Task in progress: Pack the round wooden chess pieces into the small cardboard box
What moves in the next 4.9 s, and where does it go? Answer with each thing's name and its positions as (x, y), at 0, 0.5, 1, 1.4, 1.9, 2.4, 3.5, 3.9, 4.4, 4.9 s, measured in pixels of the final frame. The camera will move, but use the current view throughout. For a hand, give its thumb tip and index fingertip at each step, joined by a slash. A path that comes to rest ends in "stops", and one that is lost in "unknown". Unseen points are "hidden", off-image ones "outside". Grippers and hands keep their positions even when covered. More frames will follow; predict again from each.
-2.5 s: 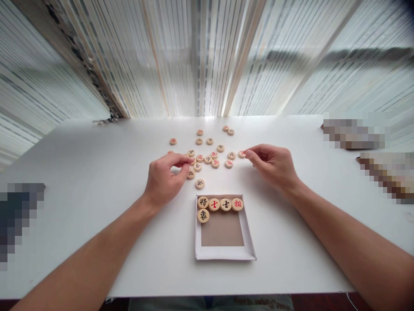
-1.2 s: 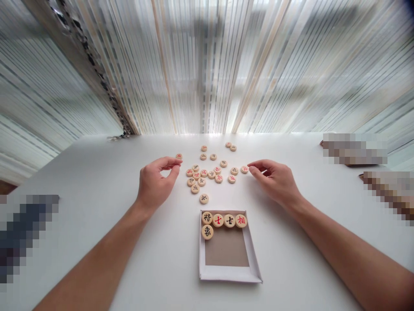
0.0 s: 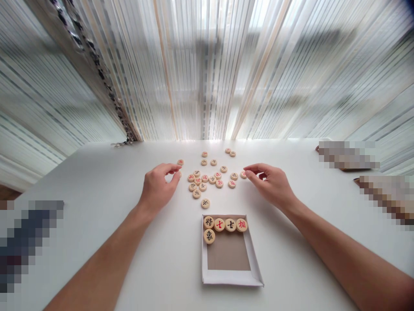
round wooden chess piece with red horse character: (228, 150) (228, 150) (228, 150) (227, 151) (220, 166) (217, 199) (222, 199) (221, 198) (226, 202) (224, 203)
left hand: (178, 173)/(182, 170) (188, 178)/(194, 176) (188, 178)/(194, 176) (188, 178)/(194, 176) (203, 182)/(206, 180) (220, 198)/(227, 201) (225, 200)/(230, 197) (223, 199)/(226, 191) (224, 210)/(232, 196) (228, 212)/(232, 198)
right hand: (247, 172)/(243, 172) (222, 153)/(219, 153) (228, 144)/(229, 141) (223, 151)/(224, 148) (217, 168)/(221, 170) (216, 206)/(219, 199) (223, 205)/(222, 200) (222, 207)/(219, 191) (219, 216)/(224, 203) (222, 203)/(231, 212)

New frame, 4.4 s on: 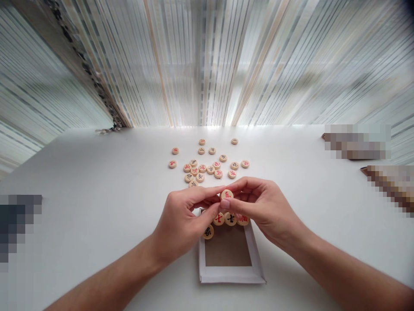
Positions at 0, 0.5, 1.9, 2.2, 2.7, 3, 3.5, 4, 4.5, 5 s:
left hand: (224, 204)/(233, 188) (228, 207)/(233, 191) (224, 208)/(228, 197) (217, 202)/(229, 192) (222, 204)/(227, 187) (227, 203)/(227, 187) (227, 204)/(228, 189) (227, 210)/(236, 191) (230, 216)/(243, 196) (222, 206)/(228, 191)
right hand: (218, 212)/(223, 197) (222, 197)/(232, 206) (225, 206)/(226, 200) (224, 205)/(226, 199) (226, 195)/(222, 185) (223, 199)/(213, 184) (225, 191)/(222, 210) (218, 219)/(222, 208) (221, 211)/(229, 215) (222, 217)/(216, 197)

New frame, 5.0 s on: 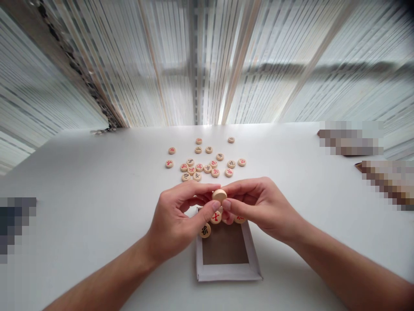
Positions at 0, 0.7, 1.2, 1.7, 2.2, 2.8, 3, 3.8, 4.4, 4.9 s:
round wooden chess piece with red horse character: (219, 196) (223, 204) (225, 236) (221, 236) (219, 231) (215, 232) stops
round wooden chess piece with red horse character: (199, 141) (199, 141) (199, 141) (199, 141) (199, 141) (199, 141) (199, 141) (199, 143) (205, 151) (216, 194)
left hand: (218, 205)/(224, 190) (210, 201)/(220, 203) (198, 190)/(212, 190) (200, 191)/(214, 194) (200, 191)/(214, 195) (191, 181)/(202, 181) (180, 171)/(189, 170) (183, 173)/(194, 172) (191, 175)/(197, 173) (216, 194)/(219, 193)
right hand: (217, 216)/(212, 197) (224, 211)/(220, 209) (236, 246)/(231, 250) (226, 239)/(229, 257) (224, 234)/(226, 252) (222, 229)/(232, 250) (228, 206)/(232, 218) (199, 142)/(201, 137) (202, 155)/(203, 152) (214, 213)/(217, 190)

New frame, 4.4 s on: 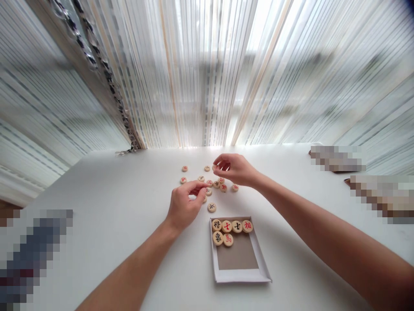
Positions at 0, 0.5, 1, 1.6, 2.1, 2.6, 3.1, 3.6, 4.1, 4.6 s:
round wooden chess piece with red horse character: (216, 168) (231, 203) (234, 205) (233, 205) (233, 204) (239, 209) (236, 207) (237, 208) (235, 208) (234, 207)
left hand: (206, 188)/(210, 187) (229, 204)/(230, 204) (235, 207)/(238, 206) (234, 207)/(240, 206) (234, 206)/(230, 198) (234, 216)/(238, 205) (236, 216)/(235, 201) (237, 219)/(238, 209) (237, 216)/(235, 208) (236, 215)/(234, 208)
right hand: (213, 172)/(213, 169) (229, 219)/(229, 201) (234, 218)/(231, 205) (234, 209)/(227, 199) (232, 216)/(227, 198) (232, 223)/(234, 208) (234, 211)/(231, 207) (232, 214)/(233, 210) (233, 224)/(227, 198) (233, 223)/(227, 198)

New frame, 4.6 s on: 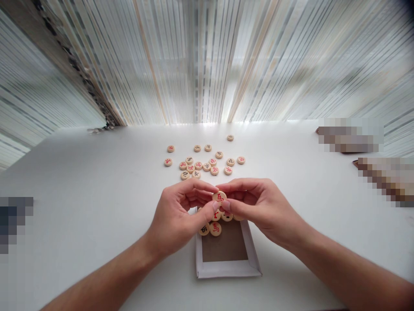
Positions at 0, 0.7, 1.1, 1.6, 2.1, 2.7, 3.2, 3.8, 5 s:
round wooden chess piece with red horse character: (219, 198) (220, 193) (220, 193) (219, 190) (219, 188) (219, 188) (224, 199) (223, 197) (219, 197)
left hand: (223, 205)/(221, 197) (220, 201)/(219, 192) (225, 205)/(220, 188) (223, 199)/(222, 183) (224, 198)/(223, 181) (223, 196)/(225, 184) (225, 207)/(233, 191) (228, 206)/(235, 191) (219, 203)/(220, 196)
right hand: (217, 218)/(212, 185) (220, 203)/(220, 190) (219, 204)/(217, 187) (220, 194)/(210, 181) (220, 198)/(214, 179) (218, 197)/(222, 201) (214, 216)/(223, 203) (222, 203)/(228, 204) (219, 217)/(215, 194)

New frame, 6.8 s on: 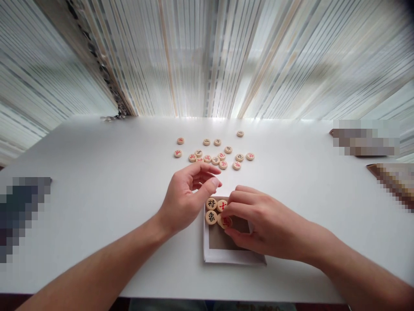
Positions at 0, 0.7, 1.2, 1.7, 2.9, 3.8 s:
left hand: (219, 179)/(221, 175) (220, 180)/(221, 176) (219, 179)/(221, 176) (218, 179)/(220, 176) (195, 159)/(198, 163) (179, 149)/(183, 150)
right hand: (229, 223)/(232, 231) (226, 220)/(230, 230) (224, 221)/(231, 231) (225, 220)/(228, 229) (246, 165)/(244, 172) (253, 155)/(252, 169)

